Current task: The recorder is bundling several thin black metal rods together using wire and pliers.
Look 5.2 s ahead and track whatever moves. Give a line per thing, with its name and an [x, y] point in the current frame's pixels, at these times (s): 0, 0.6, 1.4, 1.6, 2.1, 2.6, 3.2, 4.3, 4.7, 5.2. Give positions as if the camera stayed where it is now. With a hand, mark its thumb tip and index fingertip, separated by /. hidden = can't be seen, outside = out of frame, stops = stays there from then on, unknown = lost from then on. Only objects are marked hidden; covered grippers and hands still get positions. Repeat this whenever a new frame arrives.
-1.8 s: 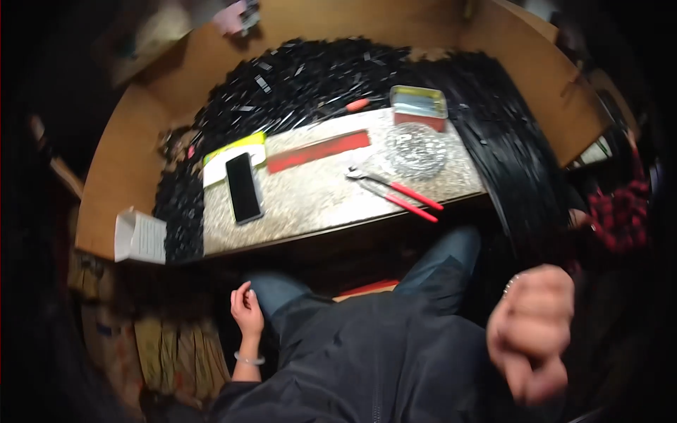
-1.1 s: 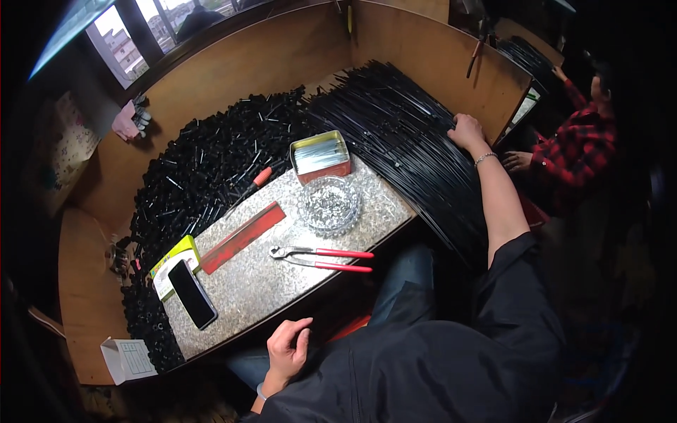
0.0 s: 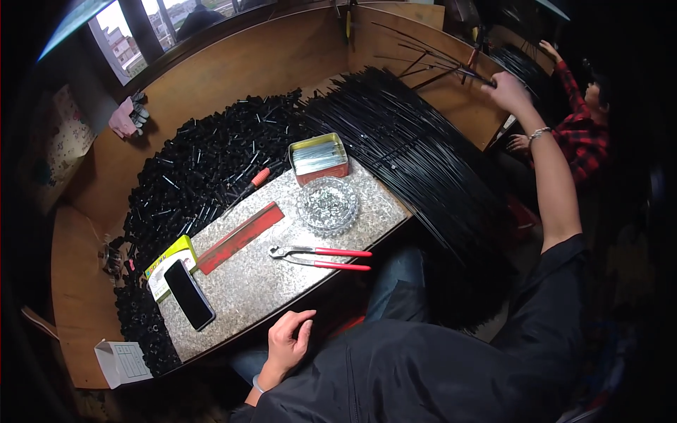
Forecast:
bundle of thin black metal rods: [450, 63] [371, 47] [190, 236] [187, 235] [166, 235] [202, 268] [210, 275] [221, 250] [224, 233] [207, 236]
left hand: [310, 321]/[312, 313] [288, 234]/[235, 168] [184, 218]/[181, 196] [162, 219]/[163, 197] [158, 220]/[155, 190] [179, 240]/[177, 203] [176, 248]/[179, 230] [220, 225]/[212, 181] [236, 225]/[234, 180] [228, 240]/[226, 217]
right hand: [484, 88]/[494, 88] [430, 93]/[449, 104] [354, 289]/[344, 280] [385, 263]/[377, 261] [421, 213]/[428, 219] [360, 292]/[364, 299] [447, 141]/[450, 139] [450, 126]/[445, 140] [350, 239]/[338, 250] [330, 320]/[303, 283]

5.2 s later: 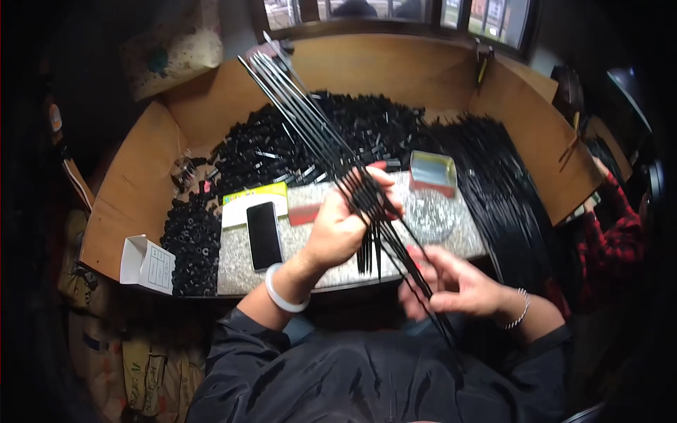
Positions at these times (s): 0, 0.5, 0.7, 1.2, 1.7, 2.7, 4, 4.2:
bundle of thin black metal rods: [362, 192] [398, 165] [399, 226] [341, 249] [348, 259] [359, 264] [359, 257] [359, 256]
left hand: [387, 202]/[389, 185] [381, 230]/[387, 223] [360, 206]/[369, 198] [365, 284]/[379, 245] [360, 293]/[380, 282] [366, 296]/[397, 288] stops
right hand: [428, 301]/[412, 266] [459, 269]/[443, 285] [431, 300]/[423, 305] [377, 303]/[375, 299] [422, 284]/[431, 270] [437, 177]/[438, 173] [370, 197]/[371, 198] [368, 199]/[370, 199]

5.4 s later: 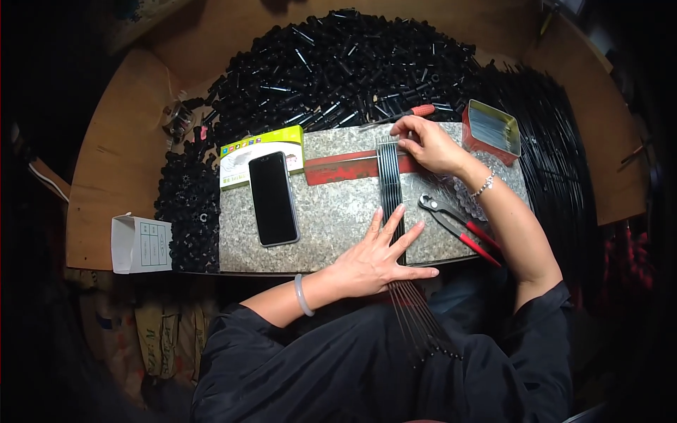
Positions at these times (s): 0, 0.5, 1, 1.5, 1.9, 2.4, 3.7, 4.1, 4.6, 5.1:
bundle of thin black metal rods: [392, 217] [390, 215] [392, 214] [382, 208] [373, 211] [388, 209] hidden [392, 217] stops
short silver wire: hidden hidden hidden hidden hidden [433, 85] [390, 141] [387, 140] stops
left hand: [395, 276]/[438, 268] [394, 277]/[436, 267] [402, 280]/[433, 268] [390, 276]/[417, 263] [385, 273]/[414, 260] [398, 271]/[433, 260] unknown
right hand: [402, 142]/[398, 137] [396, 140]/[387, 133] [448, 107]/[450, 96] [478, 129]/[476, 125] [470, 120]/[469, 118] [449, 84]/[445, 86] [403, 137]/[404, 138] [398, 136]/[399, 137] [393, 136]/[395, 139] [394, 136]/[394, 136]

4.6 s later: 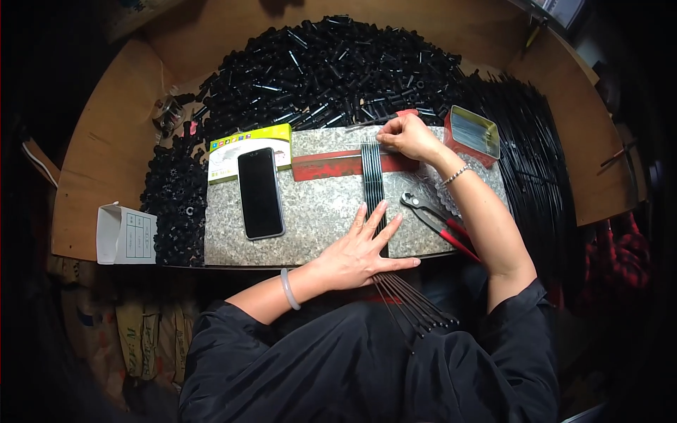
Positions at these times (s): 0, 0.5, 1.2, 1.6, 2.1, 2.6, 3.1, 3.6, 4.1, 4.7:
bundle of thin black metal rods: [376, 214] [376, 214] [377, 214] [378, 214] [371, 205] [393, 225] [388, 254] [397, 266] [397, 254] [394, 260]
short silver wire: hidden hidden hidden hidden hidden hidden [462, 306] [461, 298] [458, 300] [444, 309]
right hand: [378, 137]/[380, 141] [380, 137]/[379, 137] [381, 135]/[382, 137] [376, 125]/[368, 120] [468, 138]/[469, 135] [464, 127]/[465, 127] [477, 301]/[485, 299] [476, 297]/[486, 298] [472, 301]/[483, 302] [459, 313]/[465, 303]

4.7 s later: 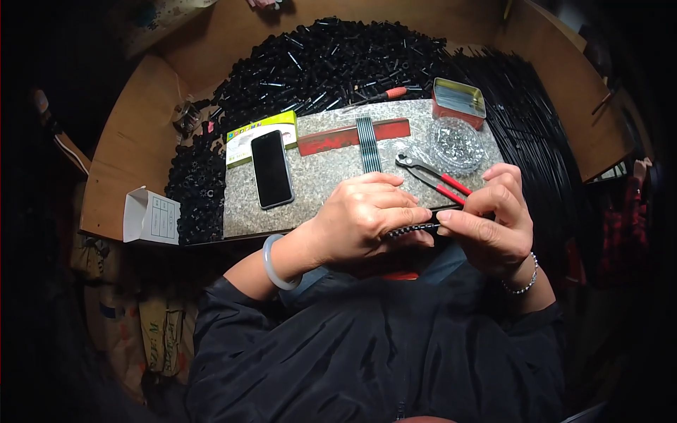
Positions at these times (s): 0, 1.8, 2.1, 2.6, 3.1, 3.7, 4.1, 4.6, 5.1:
bundle of thin black metal rods: [379, 190] [377, 194] [435, 229] [410, 248] [398, 278] [421, 230] [411, 291] [419, 277] [418, 283]
short silver wire: hidden [350, 120] hidden hidden hidden [409, 215] [412, 210] [415, 203] [424, 206]
short silver wire: [428, 225] [423, 219] [549, 236] hidden hidden [419, 220] hidden hidden hidden
left hand: [421, 243]/[426, 215] [366, 211]/[391, 159] [399, 217]/[398, 164] [377, 233]/[370, 238] [458, 290]/[465, 257] [446, 320]/[484, 271] [286, 97]/[290, 86] [322, 63]/[310, 63] [356, 100]/[360, 90]
right hand: [447, 232]/[446, 213] [374, 253]/[374, 204] [462, 214]/[455, 224] [425, 355]/[442, 299] [380, 253]/[377, 253] [418, 215]/[401, 231] [421, 214]/[401, 234] [426, 207]/[406, 228] [427, 211]/[407, 231]

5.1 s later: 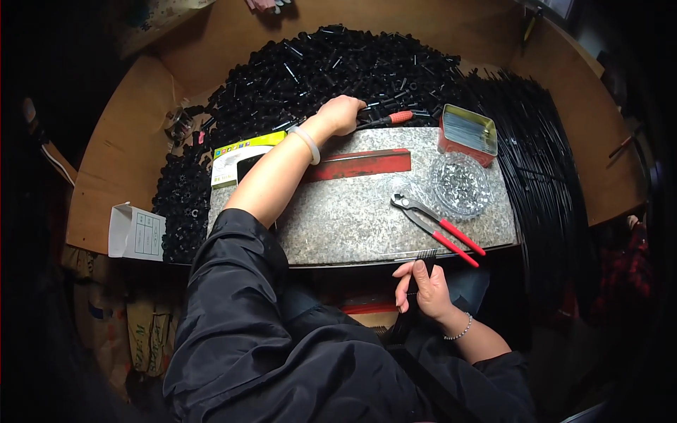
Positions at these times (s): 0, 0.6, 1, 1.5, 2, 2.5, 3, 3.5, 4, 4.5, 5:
bundle of thin black metal rods: [400, 333] [387, 357] stops
short silver wire: [416, 253] [394, 270] [391, 275] [402, 280] [400, 278] [396, 279] [395, 279] [395, 278] [402, 277] [401, 275] [395, 275]
short silver wire: hidden [408, 275] [407, 281] [403, 285] [402, 285] [398, 285] [396, 285] [400, 281] [406, 281] [404, 279] [397, 278]
black plastic flanged sleeve: hidden [337, 214] [307, 280] [329, 274] [332, 267] [343, 268] [342, 271] [332, 290] [343, 295] [341, 286] [341, 281]
small black plastic cap: hidden hidden [326, 277] [352, 272] [356, 271] [373, 272] [373, 273] [381, 275] [386, 271] [381, 275] [380, 275]
left hand: [354, 121]/[361, 110] [347, 219]/[345, 208] [329, 282]/[350, 276] [349, 276]/[378, 266] [352, 269]/[371, 267] [370, 276]/[382, 275] [370, 278]/[383, 275] [354, 293]/[381, 270] [377, 293]/[384, 267] [377, 292]/[384, 270] [376, 293]/[385, 282]
right hand: [419, 260]/[395, 277] [399, 291]/[391, 289] [396, 301]/[389, 299] [391, 308]/[383, 302] [392, 307]/[383, 305] [388, 307]/[375, 303] [384, 307]/[374, 304] [388, 304]/[372, 295] [389, 306]/[377, 294] [393, 304]/[373, 301] [398, 298]/[371, 310]

